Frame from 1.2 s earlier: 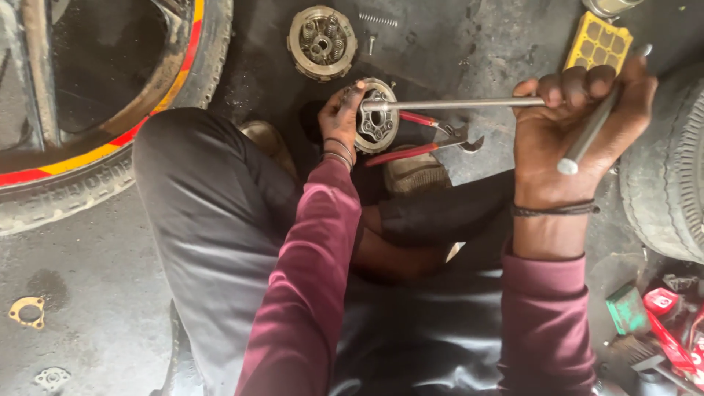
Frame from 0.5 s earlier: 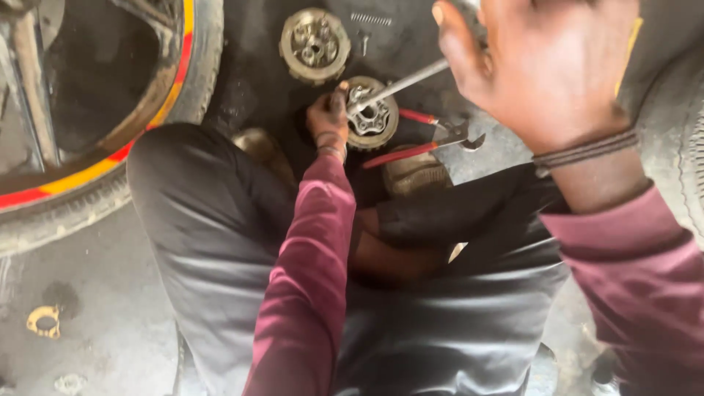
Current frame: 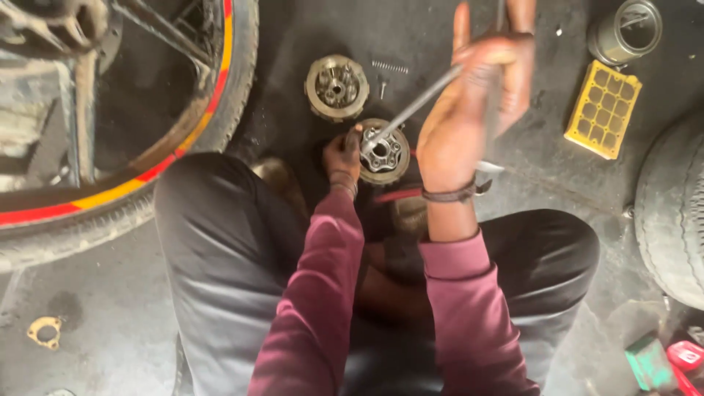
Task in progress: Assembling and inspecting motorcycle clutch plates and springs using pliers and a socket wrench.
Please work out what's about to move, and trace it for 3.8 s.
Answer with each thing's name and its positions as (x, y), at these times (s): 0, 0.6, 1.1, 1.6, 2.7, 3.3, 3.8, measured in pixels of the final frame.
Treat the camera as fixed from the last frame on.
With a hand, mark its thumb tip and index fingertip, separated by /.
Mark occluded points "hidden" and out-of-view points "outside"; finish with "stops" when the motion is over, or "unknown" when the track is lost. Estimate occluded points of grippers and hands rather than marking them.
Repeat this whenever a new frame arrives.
steel T-handle socket wrench: (438, 87) (454, 81) (449, 80) (449, 84) (445, 79) (438, 94) (442, 100)
right hand: (490, 42)/(478, 63) (579, 75)/(526, 21) outside (526, 49)/(533, 15) (561, 53)/(497, 33) (468, 69)/(523, 26) outside/(510, 84)

